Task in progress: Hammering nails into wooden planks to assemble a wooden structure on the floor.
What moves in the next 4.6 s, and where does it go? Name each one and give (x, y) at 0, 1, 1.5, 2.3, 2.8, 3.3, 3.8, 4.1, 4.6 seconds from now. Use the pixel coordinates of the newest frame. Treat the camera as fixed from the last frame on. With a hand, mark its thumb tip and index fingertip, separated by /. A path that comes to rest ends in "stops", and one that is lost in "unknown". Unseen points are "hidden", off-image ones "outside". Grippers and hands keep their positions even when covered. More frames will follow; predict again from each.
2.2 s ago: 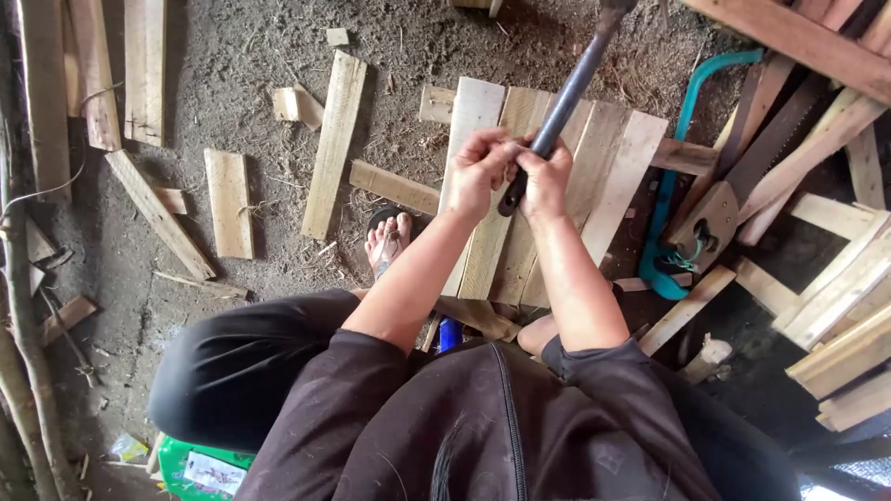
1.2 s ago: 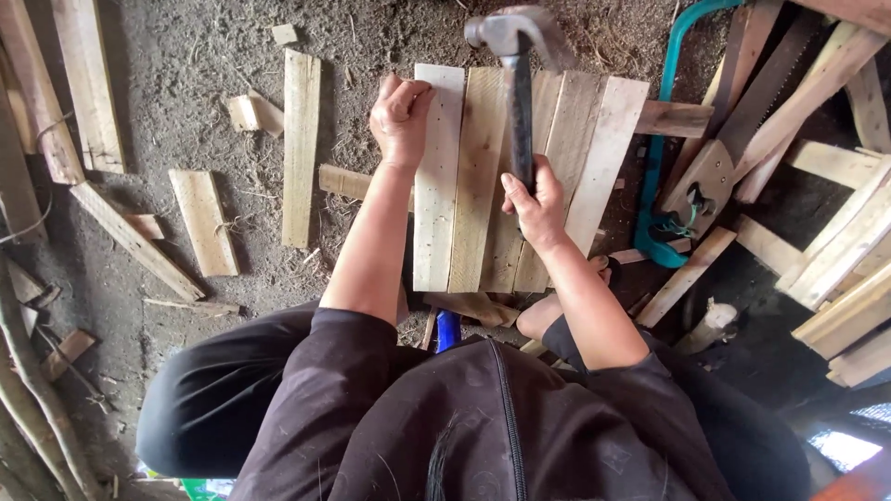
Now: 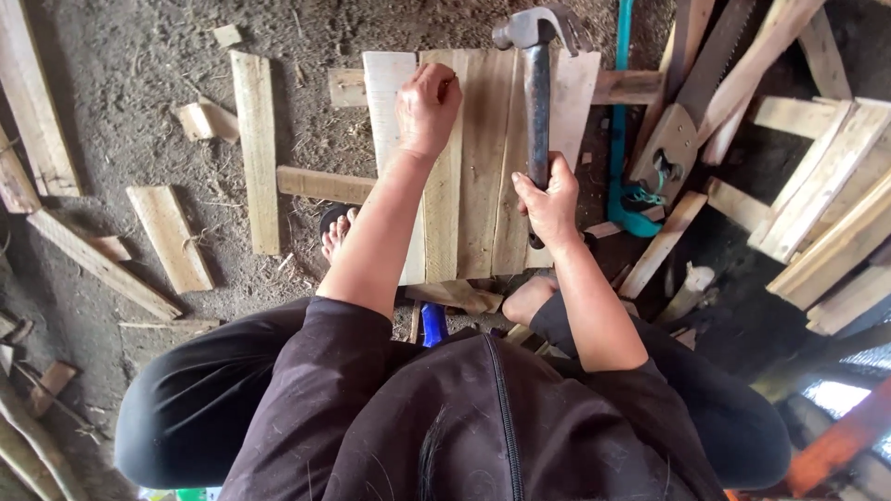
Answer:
claw hammer with dark handle: (537, 100) (546, 112) (531, 121) (536, 117) (531, 120) (529, 115) (531, 122) (534, 122) (520, 123)
left hand: (447, 85)/(451, 82) (495, 66)/(491, 79) (494, 66)/(492, 74) (491, 64)/(489, 70) (489, 71)/(490, 43) (488, 76)/(487, 50) (491, 70)/(490, 51) (481, 76)/(488, 46) (489, 71)/(484, 48)
right hand: (517, 177)/(530, 169) (533, 184)/(541, 187) (527, 185)/(536, 188) (531, 184)/(539, 187) (529, 183)/(537, 183) (528, 181)/(533, 180) (524, 184)/(529, 183) stops

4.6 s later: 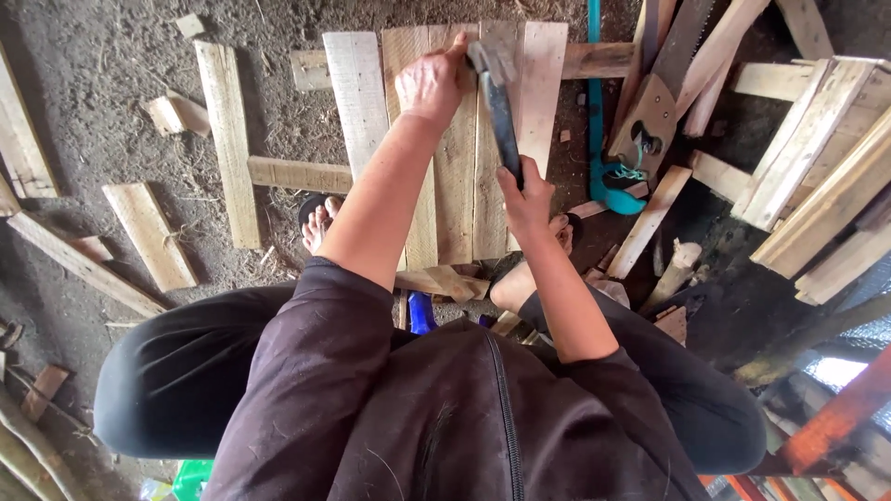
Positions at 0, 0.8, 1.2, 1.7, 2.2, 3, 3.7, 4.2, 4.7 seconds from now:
claw hammer with dark handle: (498, 109) (510, 119) (515, 112) (503, 105) (517, 110) (518, 118) (501, 103) (520, 119) (565, 137)
left hand: (466, 58)/(460, 36) (468, 54)/(453, 57) (473, 78)/(461, 31) (468, 78)/(463, 40) (476, 80)/(462, 39) (466, 65)/(464, 36) (463, 68)/(455, 62) (464, 57)/(464, 45) (420, 135)/(429, 98)
right hand: (501, 172)/(508, 163) (504, 180)/(510, 170) (505, 177)/(512, 166) (504, 166)/(504, 163) (511, 176)/(514, 164) (508, 183)/(517, 168) (499, 168)/(504, 165) (517, 187)/(519, 186) (533, 217)/(551, 206)

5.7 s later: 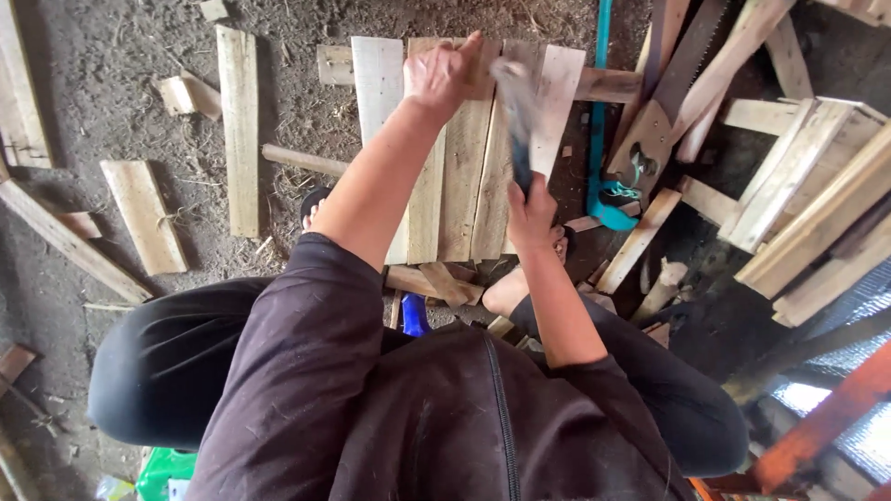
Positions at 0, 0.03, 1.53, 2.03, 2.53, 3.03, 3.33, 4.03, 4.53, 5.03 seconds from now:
claw hammer with dark handle: (518, 125) (507, 125) (492, 200) (466, 211) (527, 231) (477, 215) (500, 173) (532, 129) (535, 121) (496, 115)
left hand: (473, 66)/(477, 47) (470, 67)/(476, 46) (493, 217)/(514, 251) (483, 239)/(498, 261) (481, 272)/(493, 254) (480, 245)/(482, 247) (486, 256)/(495, 255) (473, 161)/(471, 155) (455, 79)/(461, 72) (448, 88)/(455, 85)
right hand: (512, 186)/(519, 182) (509, 184)/(515, 183) (505, 266)/(519, 252) (494, 274)/(513, 266) (516, 292)/(531, 281) (498, 275)/(510, 266) (495, 261)/(509, 248) (505, 202)/(517, 193) (517, 188)/(526, 180) (492, 188)/(502, 182)

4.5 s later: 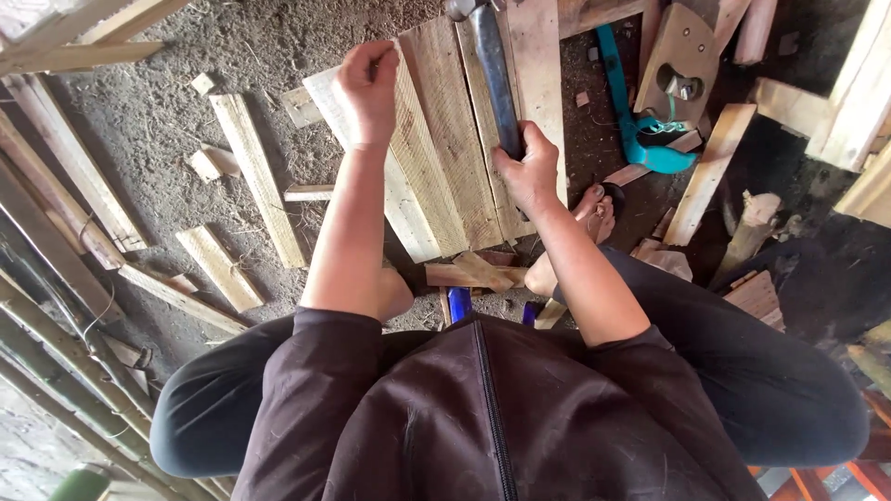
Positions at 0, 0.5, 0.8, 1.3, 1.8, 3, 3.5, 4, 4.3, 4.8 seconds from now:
claw hammer with dark handle: (494, 70) (453, 77) (445, 80) (448, 82) (444, 82) (442, 97) (447, 98) stops
left hand: (395, 55)/(395, 46) (394, 66)/(398, 60) (400, 66)/(405, 63) (400, 60)/(403, 54) (401, 61)/(404, 66) (406, 61)/(409, 64) (409, 60)/(409, 67) (404, 76)/(383, 35) (399, 65)/(394, 48) (409, 76)/(383, 36)
right hand: (497, 150)/(504, 139) (474, 158)/(481, 149) (470, 155)/(478, 148) (475, 154)/(481, 145) (465, 154)/(476, 148) (464, 162)/(475, 165) (467, 164)/(474, 166) (470, 160)/(479, 160) stops

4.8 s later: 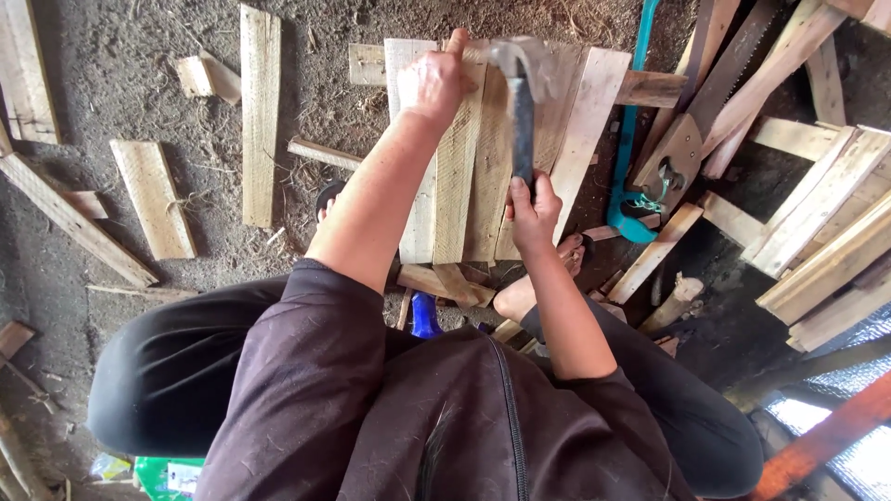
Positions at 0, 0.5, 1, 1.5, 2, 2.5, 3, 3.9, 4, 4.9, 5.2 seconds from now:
claw hammer with dark handle: (521, 109) (511, 116) (514, 114) (501, 119) (500, 130) (517, 127) (502, 129) (501, 102) (511, 109) (496, 117) (503, 119)
left hand: (466, 77)/(461, 29) (465, 74)/(462, 37) (466, 81)/(459, 38) (467, 74)/(464, 55) (473, 74)/(454, 58) (466, 49)/(467, 86) (462, 69)/(456, 54) (453, 66)/(458, 47) (451, 79)/(458, 41) (474, 64)/(452, 40) (444, 72)/(452, 21)
right hand: (516, 179)/(516, 176) (504, 180)/(502, 180) (504, 180)/(503, 178) (495, 178)/(495, 182) (496, 191)/(497, 193) (508, 193)/(511, 190) (495, 187)/(497, 185) (494, 166)/(495, 166) (499, 176)/(498, 177) (492, 178)/(492, 185) (497, 177)/(500, 179)

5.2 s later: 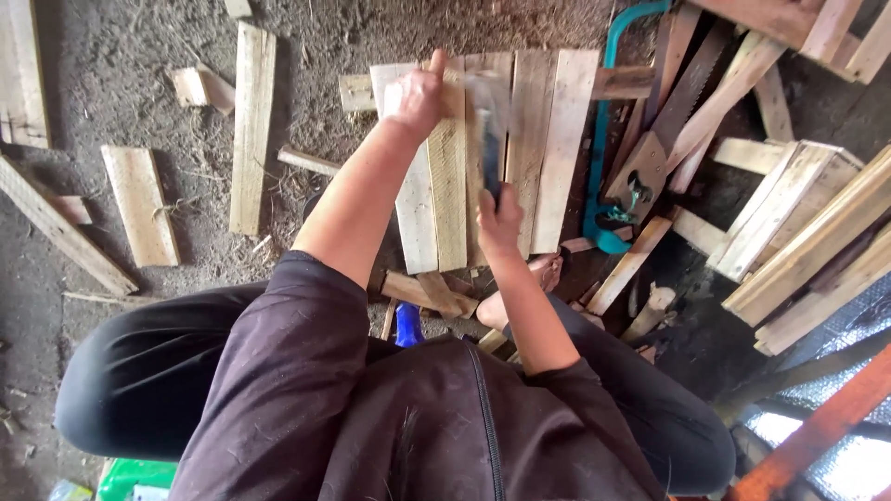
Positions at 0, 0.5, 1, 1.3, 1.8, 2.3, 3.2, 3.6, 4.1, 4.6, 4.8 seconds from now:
claw hammer with dark handle: (489, 139) (483, 130) (495, 132) (488, 126) (480, 146) (513, 147) (478, 143) (480, 142) (497, 125) (493, 128) (477, 142)
left hand: (434, 97)/(442, 52) (440, 96)/(445, 77) (437, 112)/(444, 73) (442, 85)/(448, 80) (463, 104)/(442, 78) (441, 116)/(443, 62) (457, 99)/(440, 72) (442, 88)/(450, 64) (460, 97)/(461, 81) (437, 115)/(444, 68) (434, 96)/(440, 75)
right hand: (483, 193)/(485, 195) (476, 185)/(477, 189) (487, 195)/(488, 192) (481, 182)/(481, 187) (476, 205)/(477, 213) (496, 207)/(495, 207) (475, 200)/(476, 206) (475, 198)/(477, 194) (484, 180)/(482, 181) (481, 193)/(480, 191) (473, 196)/(474, 202)

